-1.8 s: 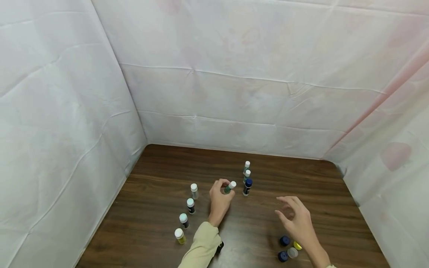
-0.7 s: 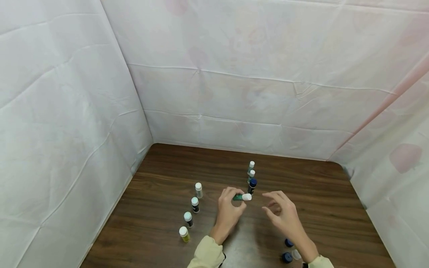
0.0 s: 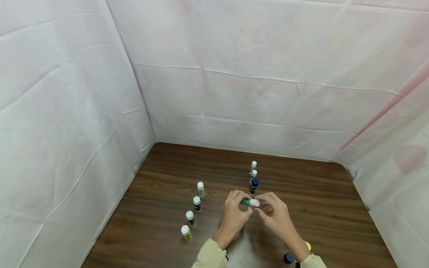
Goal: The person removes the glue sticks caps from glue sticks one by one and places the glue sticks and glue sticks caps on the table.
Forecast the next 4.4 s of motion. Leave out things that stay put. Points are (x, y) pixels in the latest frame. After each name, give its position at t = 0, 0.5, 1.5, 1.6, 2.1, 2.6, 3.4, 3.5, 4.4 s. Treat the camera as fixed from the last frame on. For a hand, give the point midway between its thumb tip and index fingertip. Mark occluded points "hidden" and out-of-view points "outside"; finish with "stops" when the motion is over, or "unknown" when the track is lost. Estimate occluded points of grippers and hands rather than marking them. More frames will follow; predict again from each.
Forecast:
small green glue stick: (246, 202) (246, 202) (237, 198) (236, 198) (231, 195) (225, 192) (220, 192) stops
small white cap: (255, 203) (255, 204) (262, 204) (262, 204) (267, 207) (272, 209) (285, 215) (286, 216) (299, 226)
left hand: (250, 204) (251, 205) (239, 200) (238, 200) (232, 196) (226, 192) (221, 192) stops
right hand: (255, 207) (253, 208) (260, 209) (261, 209) (265, 210) (270, 212) (284, 219) (285, 220) (300, 230)

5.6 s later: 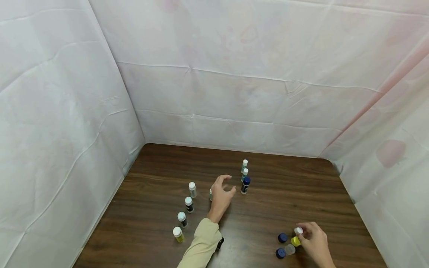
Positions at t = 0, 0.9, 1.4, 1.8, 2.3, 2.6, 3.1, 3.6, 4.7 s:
small white cap: (298, 231) (304, 238) (304, 249) (301, 253) stops
dark blue glue stick: (245, 188) (244, 187) (244, 187) (243, 186) (242, 188) (243, 191) (245, 197) (246, 201) (248, 208)
dark blue cap: (247, 181) (246, 180) (247, 180) (245, 180) (245, 182) (248, 185) (252, 192) (255, 198) (259, 207)
left hand: (233, 184) (244, 185) (246, 185) (245, 184) (245, 187) (247, 189) (251, 196) (253, 202) (256, 210)
right hand: (299, 234) (304, 242) (304, 252) (302, 256) (307, 254) (306, 245) (300, 228) (292, 217) (261, 210)

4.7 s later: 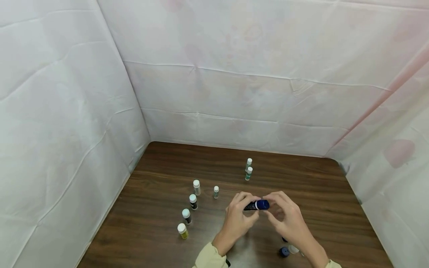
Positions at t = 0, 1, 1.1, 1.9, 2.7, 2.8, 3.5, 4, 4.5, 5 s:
dark blue glue stick: (251, 206) (244, 204) (243, 203) (236, 201) (221, 200) (220, 200) (215, 200) stops
dark blue cap: (263, 205) (268, 201) (269, 200) (273, 202) (282, 203) (283, 203) (290, 207) (297, 210) (302, 216) (306, 221)
left hand: (259, 208) (250, 206) (249, 205) (239, 202) (223, 201) (222, 201) (216, 201) (216, 203) (215, 204) (216, 199)
right hand: (264, 208) (264, 206) (266, 205) (269, 206) (280, 207) (281, 208) (288, 211) (294, 214) (300, 219) (304, 224)

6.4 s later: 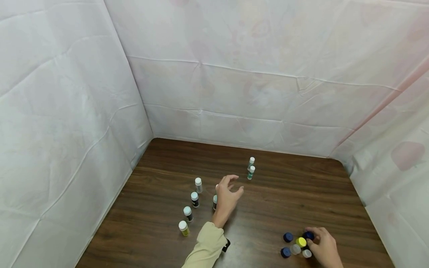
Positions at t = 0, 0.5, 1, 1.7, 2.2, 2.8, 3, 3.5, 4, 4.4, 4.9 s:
small green glue stick: (251, 174) (251, 174) (251, 174) (251, 175) (250, 175) (250, 175) (250, 175) (251, 175) (253, 178) (256, 181) (259, 186)
small white cap: (252, 169) (252, 169) (252, 169) (252, 170) (252, 169) (253, 170) (253, 170) (253, 170) (257, 173) (261, 178) (265, 183)
left hand: (240, 184) (245, 180) (250, 178) (252, 173) (252, 174) (252, 174) (252, 174) (252, 175) (255, 177) (259, 182) (262, 188)
right hand: (310, 239) (309, 241) (307, 229) (296, 214) (291, 208) (288, 207) (287, 206) (284, 205) (281, 198) (280, 195) (276, 191)

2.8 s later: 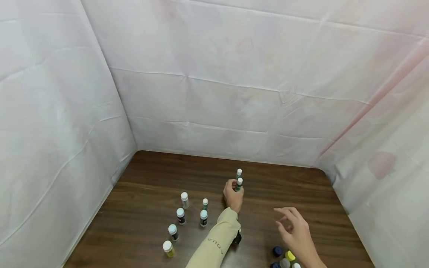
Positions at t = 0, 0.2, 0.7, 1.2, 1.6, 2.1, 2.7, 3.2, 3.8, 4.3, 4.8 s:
small green glue stick: (238, 187) (238, 186) (238, 187) (241, 189) (243, 193) (246, 198) (247, 203) (244, 209) (242, 214) (241, 215) (239, 218)
small white cap: (240, 181) (240, 181) (241, 181) (244, 184) (249, 189) (253, 194) (255, 202) (254, 207) (252, 212) stops
left hand: (239, 186) (240, 185) (240, 186) (242, 189) (247, 194) (250, 200) (252, 206) (250, 211) (248, 215) (247, 216) (242, 220)
right hand: (276, 219) (274, 218) (272, 217) (269, 210) (267, 206) (264, 203) (256, 204) (252, 209) (250, 215) stops

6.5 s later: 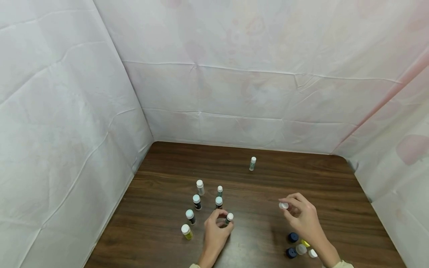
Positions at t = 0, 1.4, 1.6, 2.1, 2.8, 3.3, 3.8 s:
small green glue stick: (228, 220) (215, 220) stops
small white cap: (284, 205) (296, 214) (298, 215) (300, 216) (306, 220) (305, 223) (302, 227)
left hand: (230, 220) (216, 220) (215, 216) (218, 206) (229, 191) (241, 184) (246, 178)
right hand: (281, 208) (295, 218) (297, 219) (300, 220) (307, 223) (305, 226) (302, 229)

